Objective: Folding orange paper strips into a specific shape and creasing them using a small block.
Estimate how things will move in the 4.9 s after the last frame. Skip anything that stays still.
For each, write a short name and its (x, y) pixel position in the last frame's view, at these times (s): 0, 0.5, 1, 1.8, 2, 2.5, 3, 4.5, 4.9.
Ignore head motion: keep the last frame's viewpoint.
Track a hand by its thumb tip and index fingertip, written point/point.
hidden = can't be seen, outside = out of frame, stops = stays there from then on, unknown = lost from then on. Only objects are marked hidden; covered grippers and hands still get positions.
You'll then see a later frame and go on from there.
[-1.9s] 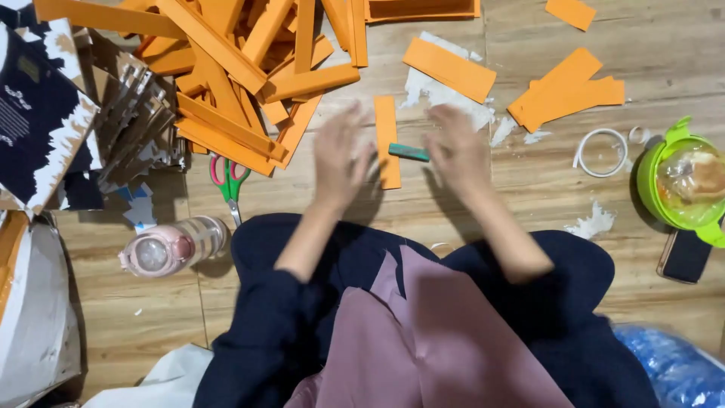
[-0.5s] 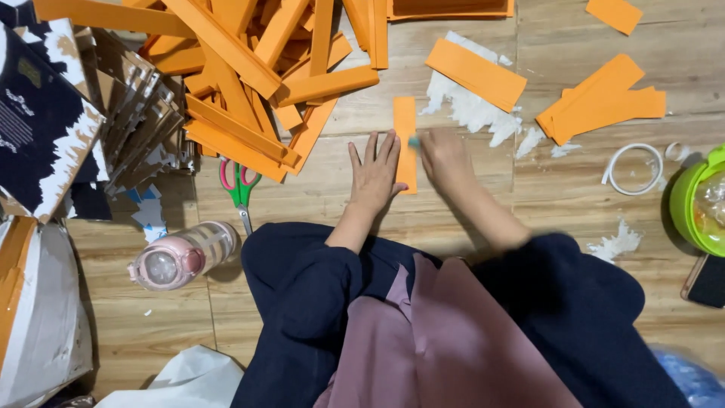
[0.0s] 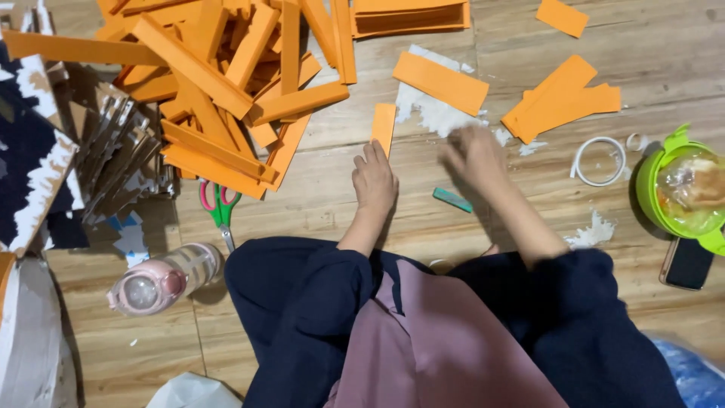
orange paper strip: (382, 136) (185, 21) (187, 82) stops
orange paper strip: (441, 83) (443, 69) (382, 142) (400, 152) (395, 156) (397, 165) (384, 167) stops
left hand: (389, 173)/(373, 142) (176, 63)/(166, 29) (374, 149)/(381, 144) (374, 168)/(370, 160) (369, 165)/(355, 130) (365, 167)/(363, 163) (360, 164)/(356, 151) (369, 179)/(365, 183) (366, 179)/(363, 181)
right hand: (444, 152)/(454, 139) (449, 87)/(453, 68) (400, 143)/(400, 142) (434, 143)/(437, 125) (429, 148)/(427, 139) (429, 152)/(431, 146) (386, 162)/(386, 159) (396, 175)/(400, 174) (396, 172)/(400, 172)

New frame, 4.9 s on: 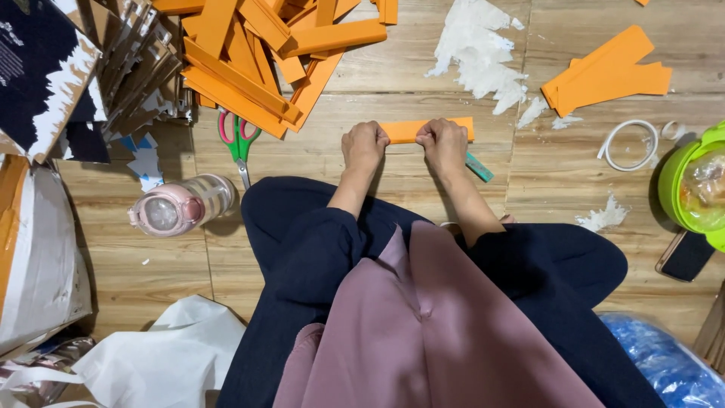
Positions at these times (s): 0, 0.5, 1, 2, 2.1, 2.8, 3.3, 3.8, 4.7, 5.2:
orange paper strip: (420, 130) (420, 136) (424, 138) (456, 182) (451, 178) (422, 133) (422, 132) (419, 128) stops
left hand: (386, 142)/(382, 144) (416, 143)/(410, 137) (411, 140)/(412, 138) (438, 186)/(429, 189) (434, 179)/(427, 178) (400, 142)/(395, 144) (392, 140)/(387, 144) (386, 138)/(369, 124) (431, 180)/(434, 136) (430, 134)/(426, 137)
right hand: (417, 138)/(422, 139) (436, 127)/(440, 122) (436, 142)/(441, 128) (452, 200)/(453, 199) (452, 194)/(449, 193) (420, 141)/(423, 142) (415, 138)/(421, 142) (414, 136)/(422, 137) (450, 137)/(454, 136) (451, 136)/(454, 137)

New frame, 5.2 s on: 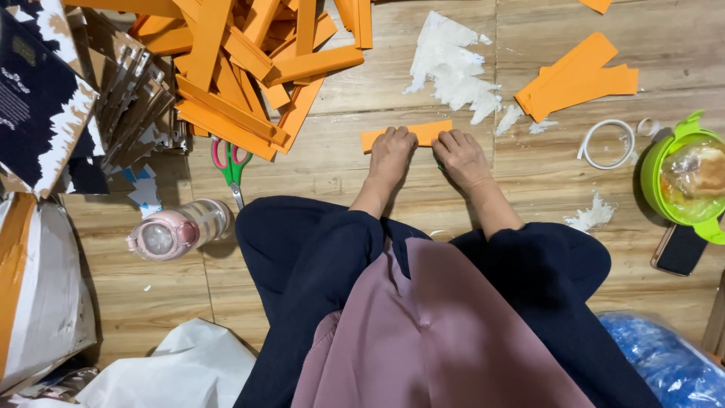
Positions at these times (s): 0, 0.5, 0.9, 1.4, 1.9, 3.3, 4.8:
small teal block: (440, 181) (440, 181) (440, 181) (440, 181) (440, 181) (440, 181) (388, 50)
orange paper strip: (408, 136) (404, 136) (402, 138) (397, 138) (401, 138) (395, 113) (391, 117)
left hand: (415, 143)/(412, 146) (407, 144)/(402, 149) (406, 144)/(403, 147) (415, 154)/(422, 130) (425, 184)/(425, 143) (379, 117)/(385, 79) (393, 165)/(385, 96)
right hand: (433, 144)/(437, 145) (422, 143)/(427, 144) (423, 142)/(430, 142) (432, 136)/(433, 138) (436, 139)/(442, 136) (410, 151)/(408, 152) (405, 63)/(403, 53)

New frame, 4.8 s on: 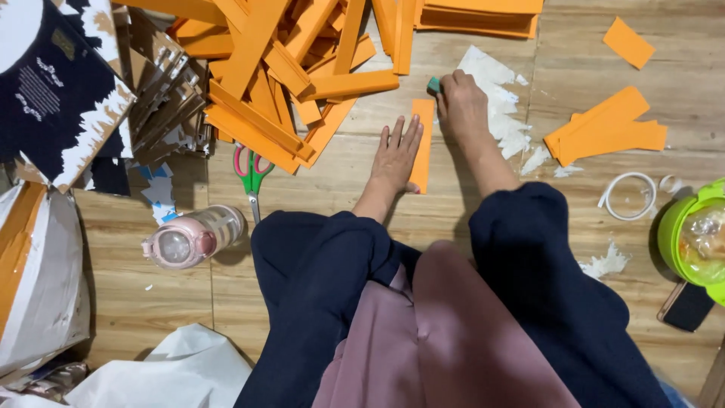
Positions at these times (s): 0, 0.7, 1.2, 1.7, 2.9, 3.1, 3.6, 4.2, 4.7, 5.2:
small teal block: (436, 86) (432, 193) (454, 223) stops
orange paper strip: (420, 145) (420, 145) (416, 143) (393, 84) hidden hidden hidden hidden hidden hidden
fanned bunch of orange paper strips: (603, 128) (603, 128) (603, 128) (615, 130) (628, 116) stops
small stack of orange paper strips: hidden hidden hidden hidden outside outside outside (456, 107) (442, 179) (441, 177)
left hand: (416, 192)/(418, 124) (414, 190)/(421, 124) (440, 179)/(414, 142) (382, 95)/(399, 87) (398, 164)/(387, 124) (398, 163)/(388, 124) (397, 164)/(388, 125) (379, 159)/(375, 123) (411, 176)/(411, 164) (403, 179)/(403, 164)
right hand: (444, 95)/(443, 86) (440, 202)/(438, 192) (463, 205)/(469, 192) (569, 132)/(606, 161) outside (479, 3)/outside (474, 3)/outside (457, 120)/(459, 106) (443, 176)/(447, 166) (461, 176)/(475, 162)

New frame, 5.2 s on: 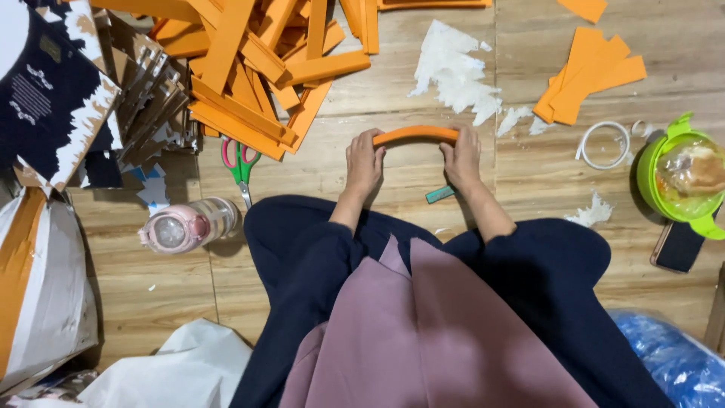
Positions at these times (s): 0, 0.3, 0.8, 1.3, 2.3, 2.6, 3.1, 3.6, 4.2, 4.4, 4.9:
small stack of orange paper strips: (416, 135) (419, 118) (426, 66) stops
orange paper strip: hidden hidden hidden hidden (430, 60) (436, 102) (412, 146) (415, 137) (413, 140) (416, 149) (415, 153)
left hand: (385, 149)/(383, 134) (384, 121)/(378, 106) (404, 82)/(413, 61) (398, 74)/(399, 73) (401, 75)/(402, 67) (414, 106)/(413, 109) (385, 155)/(378, 128) (379, 153)/(381, 146) (387, 142)/(382, 146) (385, 159)/(381, 161) (387, 162)/(383, 167)
right hand: (439, 144)/(449, 128) (453, 117)/(460, 107) (454, 75)/(464, 58) (470, 65)/(476, 56) (488, 58)/(481, 59) (486, 74)/(463, 92) (437, 146)/(436, 138) (400, 157)/(403, 148) (408, 140)/(415, 143) (406, 159)/(414, 161) (407, 163)/(412, 164)

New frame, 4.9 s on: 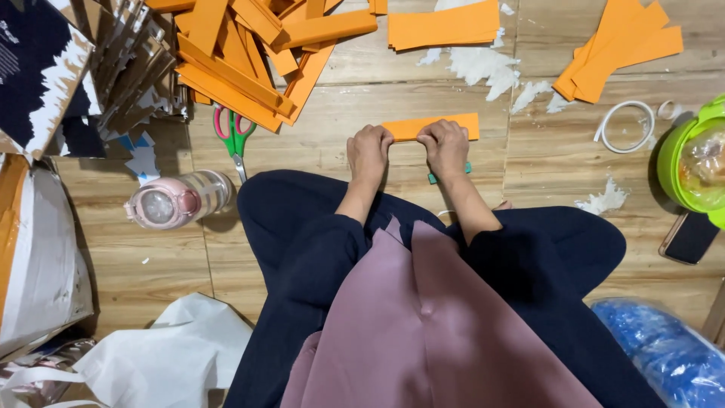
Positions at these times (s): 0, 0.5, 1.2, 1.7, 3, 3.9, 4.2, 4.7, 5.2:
left hand: (394, 137)/(390, 142) (390, 136)/(387, 140) (438, 176)/(439, 130) (437, 177)/(439, 134) (444, 178)/(446, 128) (440, 178)/(443, 129) (433, 176)/(426, 128) (392, 143)/(385, 135) (388, 140)/(393, 130)
right hand: (415, 138)/(422, 139) (418, 136)/(423, 134) (436, 126)/(435, 130) (447, 138)/(455, 134) (469, 129)/(475, 131) (442, 159)/(452, 130) (429, 159)/(452, 129) (437, 150)/(447, 134) (447, 135)/(454, 138)

